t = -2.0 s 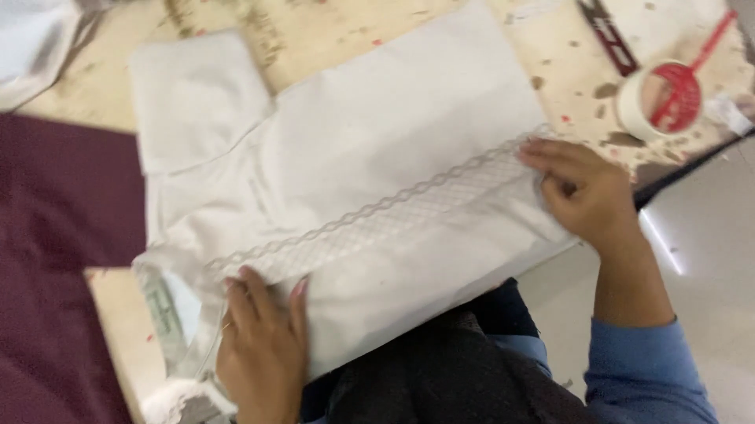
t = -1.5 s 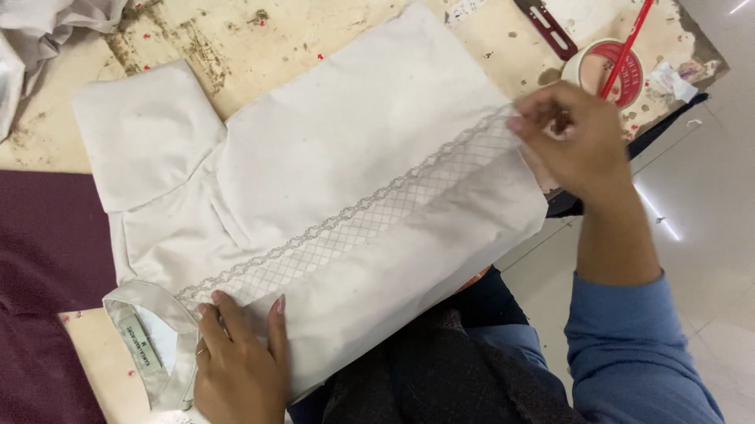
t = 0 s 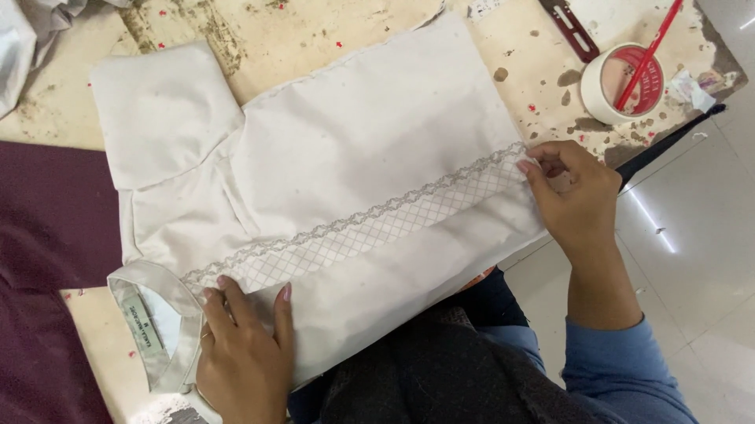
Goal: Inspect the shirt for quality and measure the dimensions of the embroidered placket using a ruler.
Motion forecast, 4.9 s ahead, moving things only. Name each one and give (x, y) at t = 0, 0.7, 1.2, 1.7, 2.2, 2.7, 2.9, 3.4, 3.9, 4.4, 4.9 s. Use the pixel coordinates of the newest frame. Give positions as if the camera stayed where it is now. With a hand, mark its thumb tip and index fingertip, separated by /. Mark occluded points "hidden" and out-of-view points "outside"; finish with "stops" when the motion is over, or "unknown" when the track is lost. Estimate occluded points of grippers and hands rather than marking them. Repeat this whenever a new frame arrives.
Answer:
cream shirt with embroidered placket: (336, 238) (339, 227) (365, 224) (380, 218) (380, 218) (380, 218) (380, 218) (380, 218) (380, 218) (394, 210) (363, 172)
left hand: (284, 287)/(220, 278) (272, 295)/(223, 279) (356, 281)/(300, 229) (356, 281)/(294, 228) (354, 274)/(289, 219) (355, 280)/(290, 225) (359, 282)/(289, 228) (359, 297)/(301, 242) (299, 342)/(272, 311) (310, 308)/(258, 262) (215, 224)/(157, 173)
right hand: (523, 162)/(531, 157) (530, 142)/(535, 135) (530, 145)/(533, 131) (236, 158)/(200, 144) (233, 171)/(191, 113) (254, 213)/(205, 190) (258, 212)/(212, 195) (325, 257)/(279, 224) (368, 267)/(322, 226) (442, 195)/(434, 140) (452, 226)/(427, 177)

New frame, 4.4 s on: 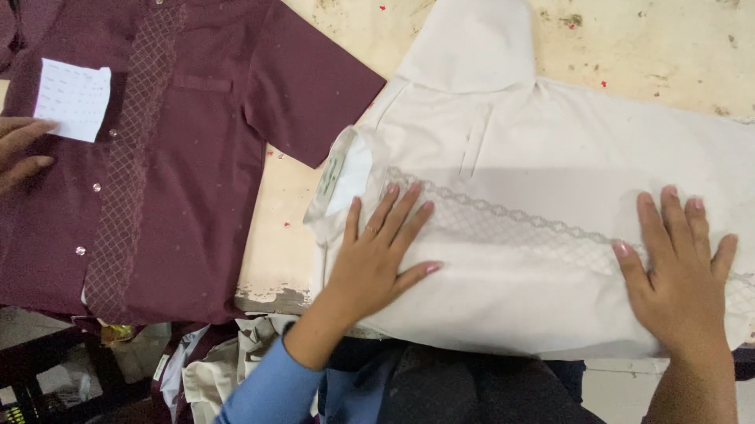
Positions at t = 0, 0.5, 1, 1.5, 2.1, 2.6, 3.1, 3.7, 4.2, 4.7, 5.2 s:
cream shirt with embroidered placket: (531, 236) (525, 187) (525, 190) (519, 212) (509, 207) (504, 202) (504, 199) (503, 204) (497, 231) stops
left hand: (440, 266)/(430, 202) (400, 153)/(404, 87) (395, 249)/(379, 188) (378, 247)/(377, 188) (376, 251)/(377, 190) (382, 248)/(380, 186) (382, 244)/(380, 185) (332, 198)/(310, 152) (481, 233)/(481, 167) (509, 243)/(508, 176) (506, 244)/(508, 180)
right hand: (619, 249)/(642, 197) (606, 281)/(610, 225) (603, 269)/(614, 217) (587, 324)/(593, 265) (557, 158)/(550, 104) (558, 125)/(556, 83) (564, 132)/(566, 87) (567, 153)/(577, 104) (540, 139)/(541, 98) (519, 120)/(515, 73) (524, 123)/(523, 76)

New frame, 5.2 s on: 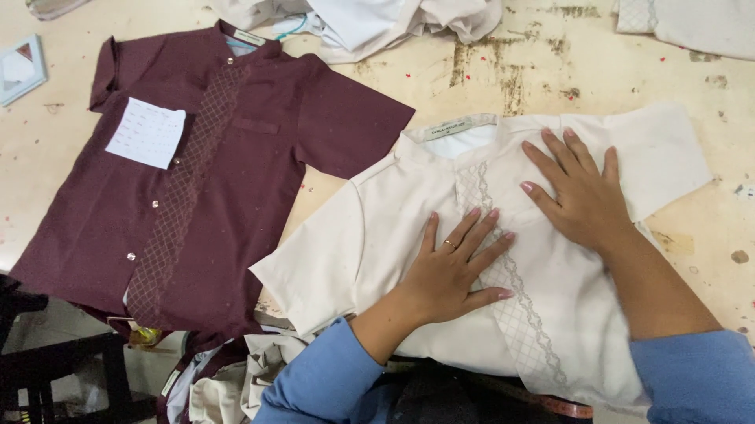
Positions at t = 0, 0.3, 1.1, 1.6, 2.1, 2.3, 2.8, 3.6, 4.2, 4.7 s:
cream shirt with embroidered placket: (501, 283) (501, 284) (486, 279) stops
left hand: (507, 295)/(510, 235) (505, 294)/(511, 237) (495, 310)/(507, 251) (485, 242)/(462, 185) (487, 246)/(458, 188) (487, 244)/(458, 187) (464, 220)/(465, 177) (501, 258)/(472, 176) (506, 258)/(480, 171) (549, 215)/(581, 188)
right hand: (527, 186)/(526, 145) (528, 184)/(530, 147) (475, 177)/(462, 155) (473, 175)/(464, 168) (483, 172)/(469, 170) (482, 174)/(467, 174) (485, 215)/(470, 185) (564, 291)/(563, 242) (544, 306)/(544, 248) (535, 311)/(534, 260)

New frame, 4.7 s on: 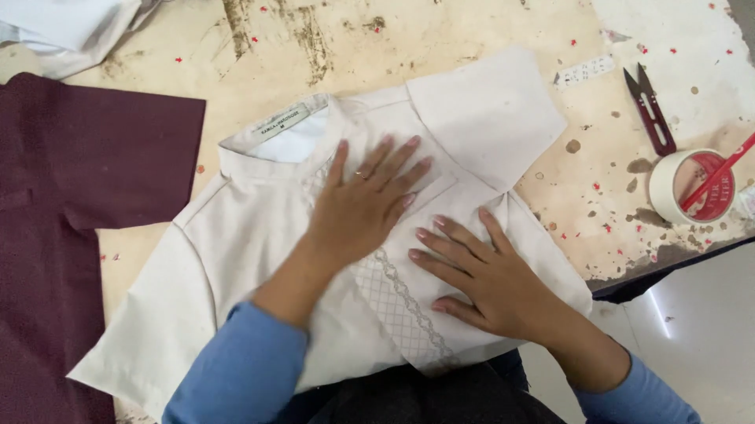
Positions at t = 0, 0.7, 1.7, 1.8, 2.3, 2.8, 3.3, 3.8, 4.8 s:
left hand: (410, 199)/(429, 160) (433, 235)/(421, 146) (433, 247)/(421, 148) (434, 246)/(421, 149) (436, 243)/(422, 150) (415, 190)/(423, 148) (406, 185)/(421, 148) (417, 195)/(422, 147) (412, 190)/(422, 149)
right hand: (431, 304)/(412, 255) (454, 231)/(444, 181) (455, 234)/(441, 187) (455, 234)/(441, 189) (437, 257)/(418, 214) (429, 266)/(414, 226) (425, 269)/(409, 227) (423, 272)/(406, 235) (411, 288)/(401, 248)

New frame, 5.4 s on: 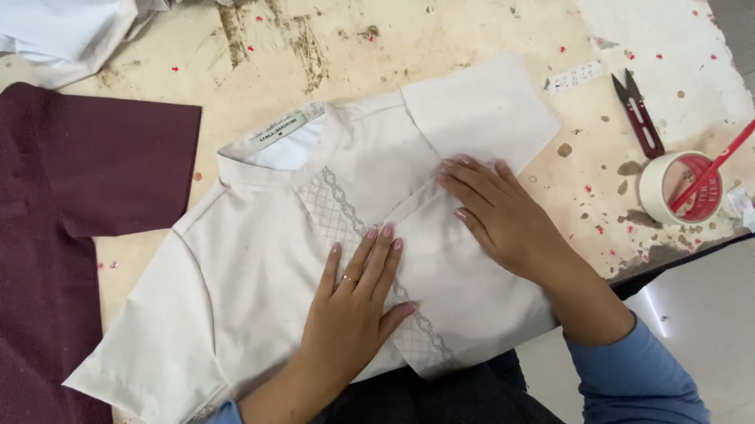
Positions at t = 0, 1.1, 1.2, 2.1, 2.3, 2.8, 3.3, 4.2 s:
cream shirt with embroidered placket: (377, 289) (341, 284) (339, 278) (321, 228) stops
left hand: (419, 303)/(399, 240) (385, 284)/(374, 238) (383, 277)/(368, 224) (394, 266)/(376, 214) (393, 267)/(375, 217) (387, 231)/(367, 178) (360, 249)/(356, 197) outside
right hand: (458, 210)/(439, 177) (462, 248)/(458, 204) (458, 244)/(460, 198) (461, 241)/(462, 201) (459, 242)/(455, 213) (449, 207)/(445, 170) (454, 301)/(436, 295) unknown

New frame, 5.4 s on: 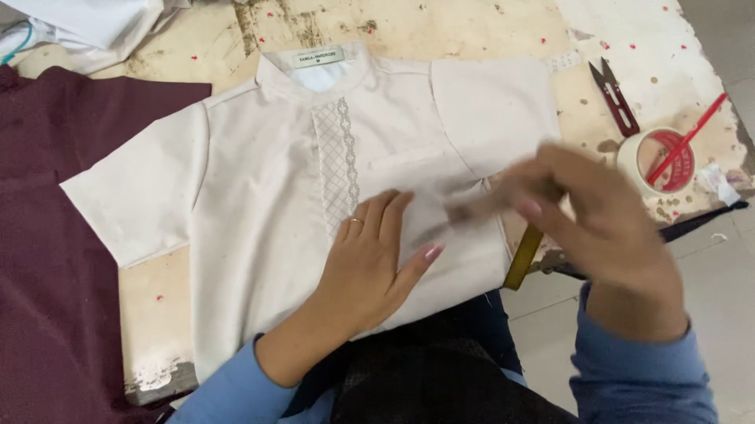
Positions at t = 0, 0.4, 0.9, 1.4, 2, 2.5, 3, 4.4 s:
measuring tape: (531, 230) (451, 187) (445, 181) (465, 163) (482, 197) (468, 164) stops
left hand: (435, 251)/(411, 201) (434, 247)/(391, 197) (430, 243)/(391, 199) (409, 225)/(396, 194) (449, 161)/(438, 133) (443, 103)/(449, 94) (468, 142)/(464, 98) (471, 149)/(464, 115)
right hand: (507, 202)/(484, 207) (369, 149)/(370, 152) (366, 149)/(372, 157) (399, 110)/(380, 109) (469, 175)/(486, 157) (483, 209)/(472, 185) (486, 219)/(473, 193) (482, 226)/(469, 209)

